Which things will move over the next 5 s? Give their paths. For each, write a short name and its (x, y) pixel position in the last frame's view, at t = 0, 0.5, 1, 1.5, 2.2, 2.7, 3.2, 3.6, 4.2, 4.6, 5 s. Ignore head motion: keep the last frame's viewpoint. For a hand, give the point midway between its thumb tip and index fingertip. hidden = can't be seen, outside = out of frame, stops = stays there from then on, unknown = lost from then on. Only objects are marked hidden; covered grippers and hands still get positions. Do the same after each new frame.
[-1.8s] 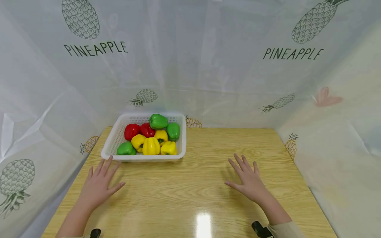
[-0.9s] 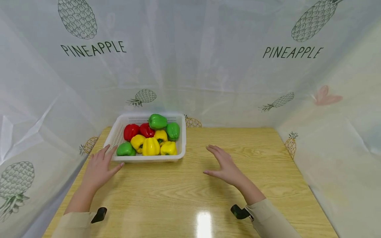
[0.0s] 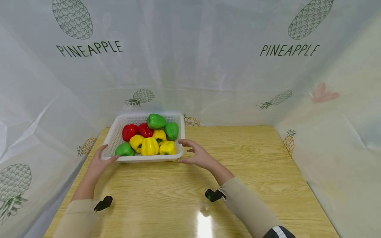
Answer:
yellow bell pepper: (149, 147) (149, 147) (149, 147) (149, 147) (153, 145) (152, 145) (153, 145) (154, 145) (156, 145) (159, 142) (165, 137)
right hand: (179, 152) (169, 146) (160, 143) (155, 142) (150, 143) (149, 145) (151, 146) (153, 145) (154, 144) (157, 139) (163, 135)

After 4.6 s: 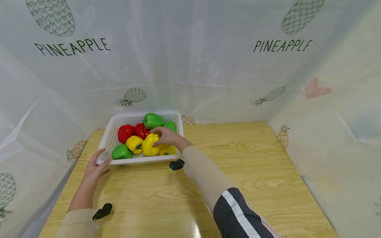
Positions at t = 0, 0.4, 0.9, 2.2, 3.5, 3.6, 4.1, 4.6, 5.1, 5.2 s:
yellow bell pepper: (151, 145) (157, 140) (167, 134) (194, 124) (195, 133) (194, 133) (194, 136) stops
right hand: (150, 141) (156, 136) (169, 130) (199, 126) (199, 135) (198, 136) (199, 140) (197, 138) (194, 137) (193, 137)

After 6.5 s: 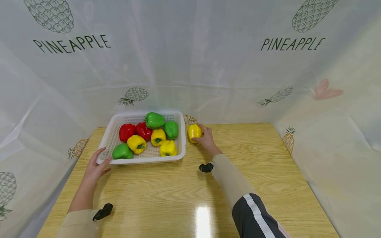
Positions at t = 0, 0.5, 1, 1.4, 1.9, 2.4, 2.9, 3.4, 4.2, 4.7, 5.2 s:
yellow bell pepper: (168, 149) (168, 149) (168, 149) (168, 149) (168, 149) (167, 149) (167, 150) (166, 150) (164, 147) (167, 139) (177, 135)
right hand: (195, 132) (196, 124) (183, 121) (168, 135) (163, 150) (164, 154) (166, 154) (165, 152) (164, 147) (168, 140) (178, 134)

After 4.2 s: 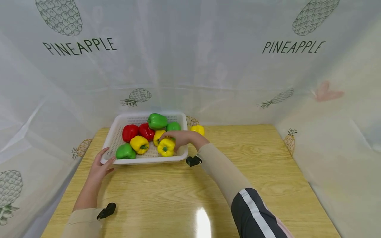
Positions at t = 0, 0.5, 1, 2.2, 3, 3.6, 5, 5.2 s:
yellow bell pepper: (167, 147) (171, 140) (181, 135) (207, 136) (212, 135) stops
right hand: (167, 147) (171, 140) (182, 135) (209, 131) (215, 134) (218, 133) (219, 132) (219, 127)

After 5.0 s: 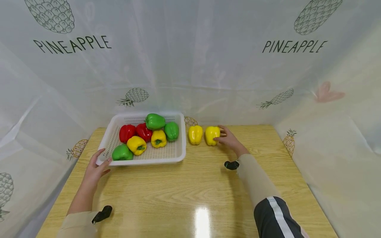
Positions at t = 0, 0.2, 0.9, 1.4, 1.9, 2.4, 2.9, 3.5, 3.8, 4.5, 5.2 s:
right hand: (218, 132) (217, 128) (203, 123) (207, 132) (211, 134) (212, 136) (212, 136) (210, 130) (201, 127) (174, 132) (159, 137)

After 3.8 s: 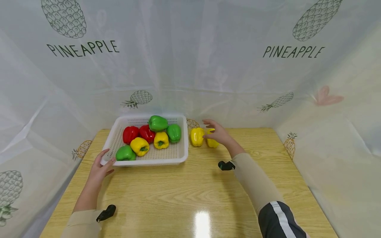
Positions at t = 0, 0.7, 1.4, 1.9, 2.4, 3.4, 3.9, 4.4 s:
yellow bell pepper: (161, 140) (161, 140) (161, 140) (161, 140) (161, 141) (159, 145) (158, 149) (158, 150)
right hand: (203, 129) (177, 133) (162, 138) (158, 141) (157, 144) (157, 145) (158, 148) (159, 151)

